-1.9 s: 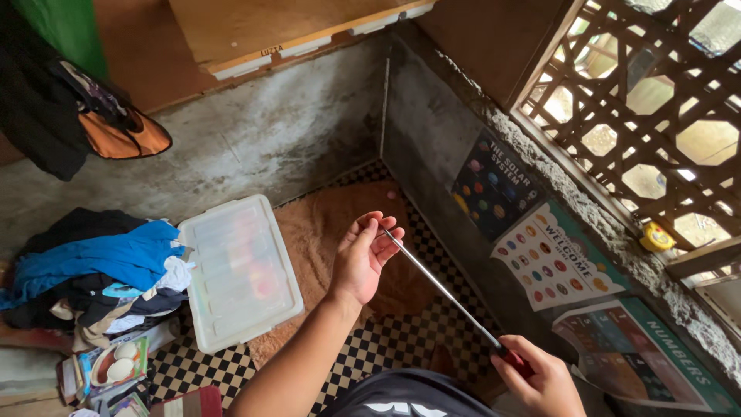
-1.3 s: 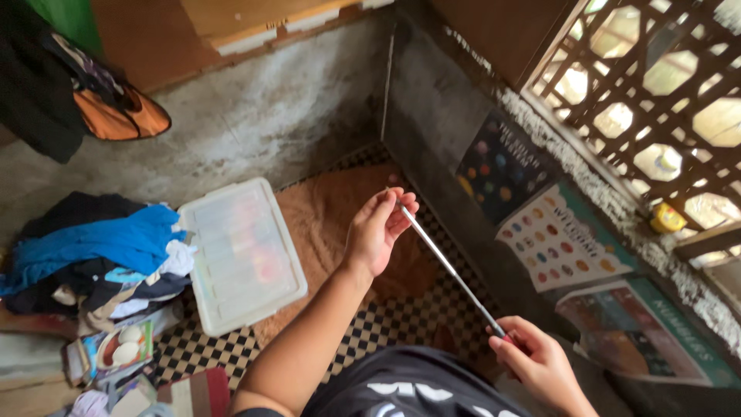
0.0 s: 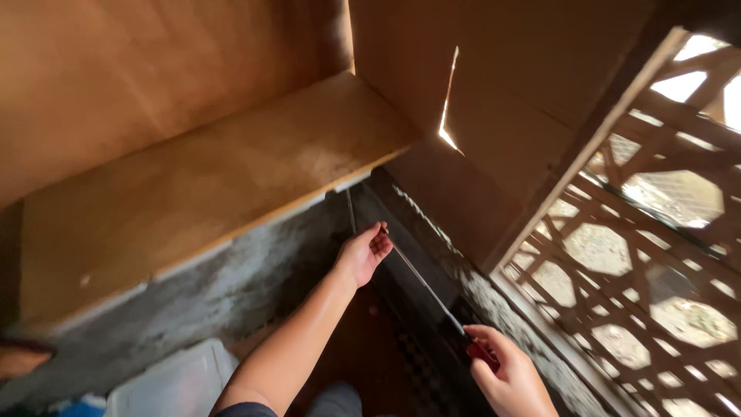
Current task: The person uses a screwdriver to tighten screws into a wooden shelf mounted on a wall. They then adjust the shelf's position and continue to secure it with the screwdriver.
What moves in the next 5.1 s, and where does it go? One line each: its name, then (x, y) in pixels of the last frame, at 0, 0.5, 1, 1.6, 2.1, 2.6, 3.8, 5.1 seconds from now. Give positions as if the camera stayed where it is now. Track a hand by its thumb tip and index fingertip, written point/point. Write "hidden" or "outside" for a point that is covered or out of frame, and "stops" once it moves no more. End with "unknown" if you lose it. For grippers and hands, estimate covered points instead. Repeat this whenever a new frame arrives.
long red-handled screwdriver: (446, 309) (408, 217) (395, 177) (391, 165) (388, 161) (388, 156) (400, 150) (400, 145)
small dark screw: hidden hidden hidden (370, 122) (365, 121) (366, 114) (371, 108) (370, 101)
left hand: (375, 226)/(381, 229) (364, 151)/(371, 154) (364, 128)/(370, 129) (367, 121)/(371, 121) (365, 123)/(370, 123) (363, 116)/(369, 116) (369, 106)/(373, 108) (369, 95)/(372, 94)
right hand: (477, 362)/(467, 333) (407, 247)/(407, 223) (391, 212)/(393, 196) (386, 201)/(390, 186) (385, 200)/(387, 181) (385, 195)/(388, 177) (393, 189)/(395, 171) (397, 190)/(395, 166)

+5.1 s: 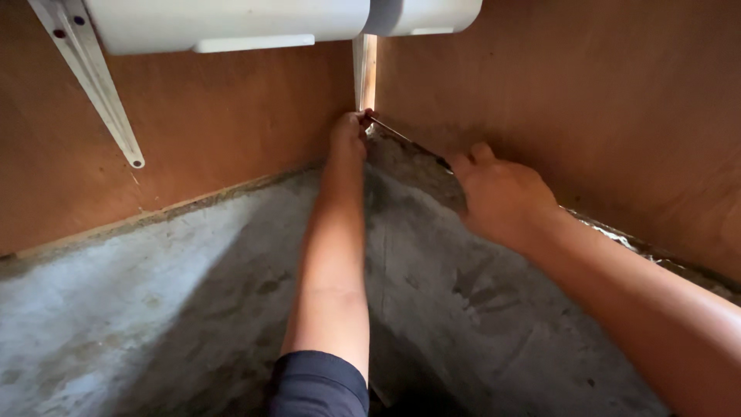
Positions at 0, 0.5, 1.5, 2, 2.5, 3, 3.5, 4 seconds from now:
long red-handled screwdriver: (433, 155) (444, 141) (445, 146) (448, 138) (443, 141) (436, 157) (443, 156) (449, 153)
right hand: (471, 208)/(459, 165) (490, 177)/(466, 149) (484, 174)/(479, 148) (491, 166)/(483, 145) (467, 140)/(468, 143) (487, 193)/(460, 167) (466, 183)/(462, 141) (480, 158)/(480, 155)

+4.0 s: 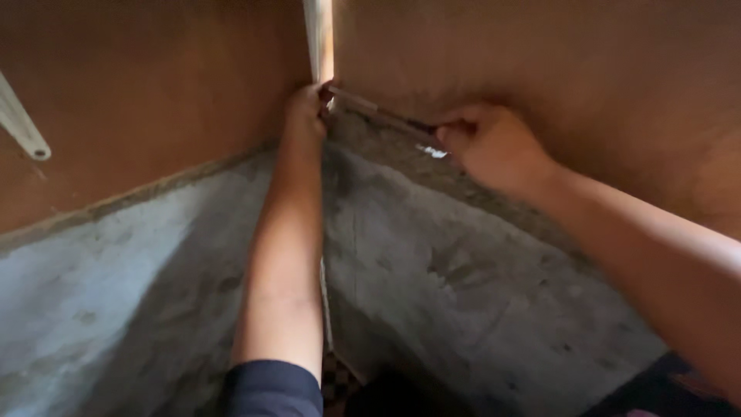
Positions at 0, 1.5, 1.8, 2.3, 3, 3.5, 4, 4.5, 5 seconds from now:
long red-handled screwdriver: (408, 123) (420, 118) (424, 107) (441, 105) (438, 105) (440, 97) (426, 90) (430, 99) (421, 88)
small dark screw: hidden hidden (328, 71) (328, 71) (331, 71) (328, 63) (325, 55) stops
left hand: (320, 82)/(330, 81) (461, 125)/(461, 94) (458, 126)/(455, 107) (463, 128)/(464, 97) (461, 124)/(461, 97) (476, 106)/(467, 90) (462, 116)/(466, 93) (334, 71)/(324, 49) (375, 82)/(356, 49)
right hand: (440, 128)/(441, 124) (469, 168)/(465, 99) (606, 62)/(551, 32) (631, 68)/(563, 56) (486, 162)/(507, 96) (498, 128)/(492, 83) (470, 140)/(484, 90) (486, 146)/(461, 115) (448, 90)/(442, 91)

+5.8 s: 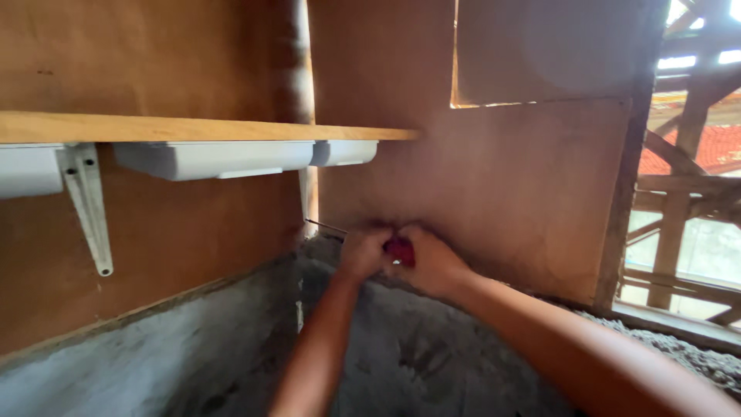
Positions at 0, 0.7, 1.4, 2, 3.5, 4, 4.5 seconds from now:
left hand: (395, 251)/(387, 242) (399, 245)/(397, 237) (405, 244)/(393, 230) (397, 248)/(393, 235) (389, 242)/(383, 233) (388, 239)/(386, 228) (393, 235)/(386, 222)
right hand: (391, 266)/(402, 235) (409, 256)/(405, 247) (399, 229)/(401, 234) (391, 258)/(394, 231) (399, 278)/(385, 231) (396, 247)/(408, 224) (388, 235)/(388, 222)

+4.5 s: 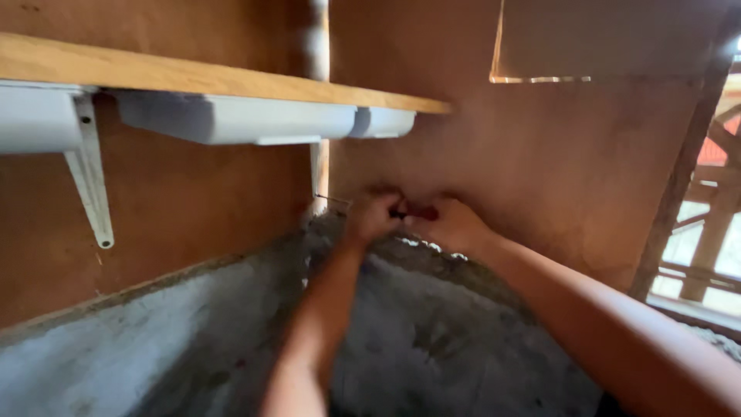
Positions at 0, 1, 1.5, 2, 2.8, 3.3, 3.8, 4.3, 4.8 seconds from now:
long red-handled screwdriver: (380, 210) (382, 222) (382, 217) (377, 221) (379, 233) (374, 221) (375, 219) (383, 229) (372, 231)
small dark screw: (317, 196) (318, 203) (320, 201) (315, 202) (314, 219) (315, 205) (316, 208) (319, 210) (312, 212)
left hand: (404, 222)/(398, 208) (403, 231)/(399, 220) (399, 222)/(396, 213) (398, 231)/(396, 221) (403, 240)/(395, 231) (401, 221)/(391, 217) (402, 225)/(392, 216) (408, 225)/(395, 222) (402, 230)/(388, 227)
right hand: (404, 221)/(404, 208) (404, 233)/(404, 226) (414, 234)/(415, 224) (427, 246)/(409, 222) (407, 253)/(403, 234) (422, 246)/(405, 230) (401, 234)/(397, 204) (416, 242)/(415, 244) (420, 258)/(401, 235)

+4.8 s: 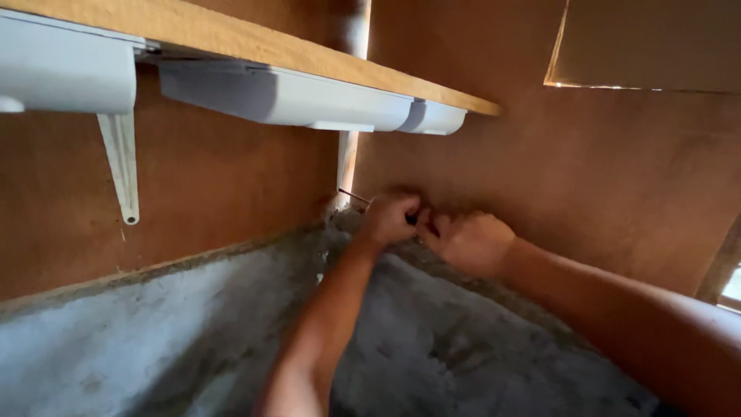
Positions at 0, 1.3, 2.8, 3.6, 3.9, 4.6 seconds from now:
long red-handled screwdriver: (398, 214) (396, 204) (405, 210) (404, 206) (411, 217) (485, 279)
small dark screw: (339, 190) (337, 184) (336, 188) (332, 184) (343, 194) (392, 196)
left hand: (429, 215)/(414, 211) (417, 218)/(403, 202) (426, 222)/(417, 208) (430, 223)/(420, 209) (436, 224)/(430, 214) (496, 295)/(490, 272)
right hand: (447, 246)/(428, 221) (416, 226)/(420, 199) (432, 232)/(426, 206) (430, 231)/(428, 211) (441, 233)/(450, 232) (546, 328)/(543, 283)

